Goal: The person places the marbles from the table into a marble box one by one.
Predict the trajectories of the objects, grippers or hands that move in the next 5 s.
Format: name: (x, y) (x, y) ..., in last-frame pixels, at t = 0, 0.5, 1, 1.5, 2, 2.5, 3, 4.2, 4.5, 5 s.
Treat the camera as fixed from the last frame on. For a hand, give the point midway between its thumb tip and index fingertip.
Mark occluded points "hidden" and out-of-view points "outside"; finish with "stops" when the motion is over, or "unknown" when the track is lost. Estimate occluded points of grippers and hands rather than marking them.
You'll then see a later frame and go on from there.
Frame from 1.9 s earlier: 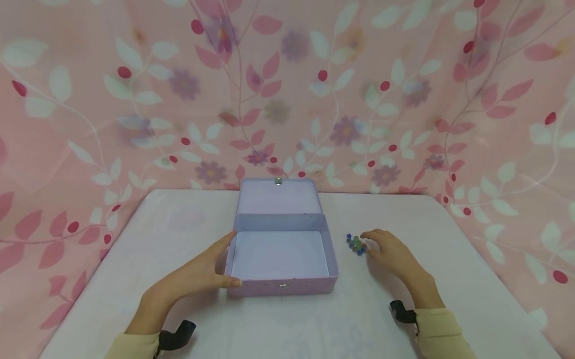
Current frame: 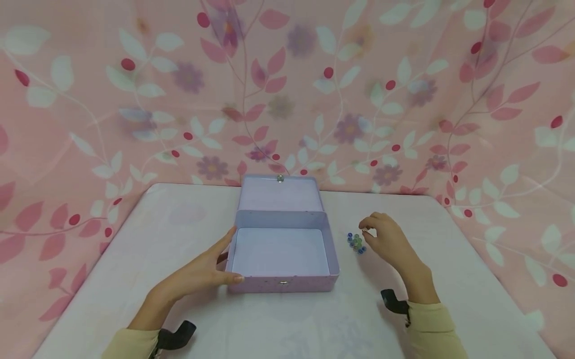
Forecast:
dark amber marble: (363, 229) (334, 224) (312, 236) (303, 247) (301, 253) (303, 257) (302, 256) (269, 237) stops
right hand: (360, 232) (332, 228) (311, 242) (301, 253) (299, 257) (306, 262) (306, 263) (301, 251) (306, 246) (316, 237)

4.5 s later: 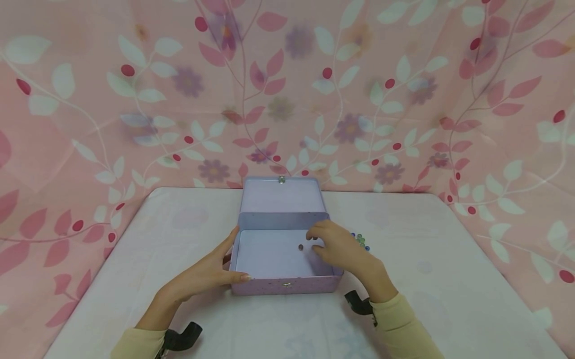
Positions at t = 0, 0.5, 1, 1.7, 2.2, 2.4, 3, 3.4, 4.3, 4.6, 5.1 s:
blue marble: (367, 248) (367, 248) (367, 248) (367, 248) (367, 248) (367, 248) (367, 247) (369, 244) (353, 227) (342, 228) (324, 238)
right hand: (309, 247) (319, 238) (337, 227) (355, 228) (366, 240) (366, 243) (368, 248) (369, 244) (352, 231) (340, 232) (322, 243)

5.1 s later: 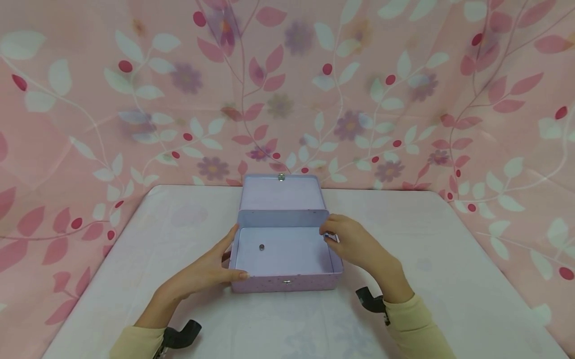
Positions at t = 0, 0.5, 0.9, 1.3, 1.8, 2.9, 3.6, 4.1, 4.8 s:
blue marble: (323, 235) (310, 247) (306, 252) (307, 255) (308, 256) (254, 242) stops
right hand: (322, 241) (309, 252) (305, 257) (307, 259) (310, 260) (331, 231) (360, 244) (365, 251) (364, 242)

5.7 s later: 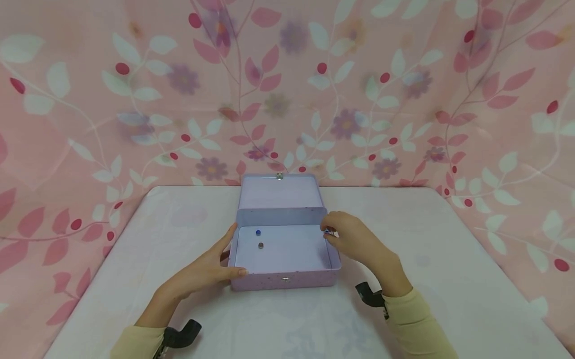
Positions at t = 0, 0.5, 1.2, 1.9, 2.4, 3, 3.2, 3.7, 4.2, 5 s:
blue marble: (323, 231) (308, 247) (307, 253) (269, 237) stops
olive green marble: (356, 242) (356, 242) (356, 242) (356, 242) hidden hidden hidden hidden (353, 241) (345, 227)
right hand: (323, 237) (307, 252) (305, 256) (305, 255) (309, 245) (330, 226) (341, 225) (355, 239) (356, 243) (345, 230)

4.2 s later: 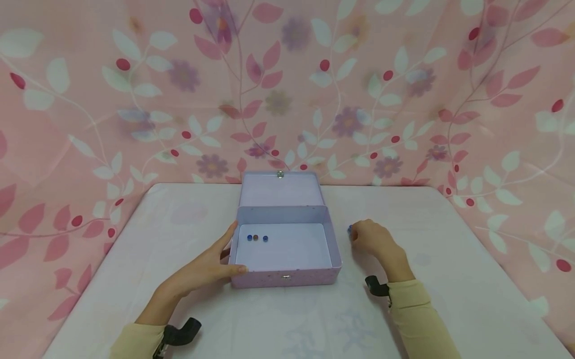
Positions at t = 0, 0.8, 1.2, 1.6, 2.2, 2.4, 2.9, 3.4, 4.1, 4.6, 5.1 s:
olive green marble: (354, 239) (347, 225) (329, 224) (316, 234) (308, 245) (308, 247) (257, 241) stops
right hand: (357, 242) (346, 228) (329, 230) (315, 240) (308, 251) (308, 252) (309, 250) (310, 243) (327, 228) (356, 225) (362, 231)

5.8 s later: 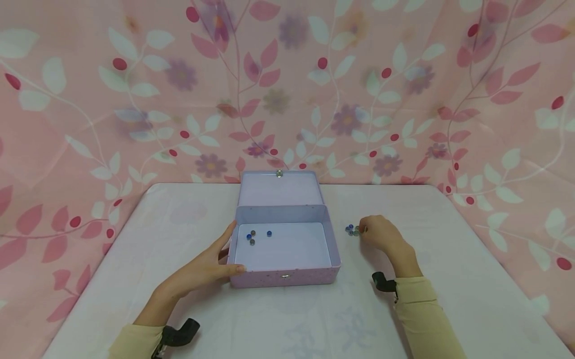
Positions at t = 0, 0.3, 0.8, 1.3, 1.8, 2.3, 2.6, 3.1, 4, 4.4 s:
green glass marble: (362, 230) (364, 228) (363, 229) (358, 230) (360, 230) (353, 219) (343, 218) (322, 226) (308, 246) (310, 255)
right hand: (362, 233) (364, 230) (364, 230) (357, 232) (360, 232) (352, 221) (341, 221) (320, 232) (307, 251) (306, 249)

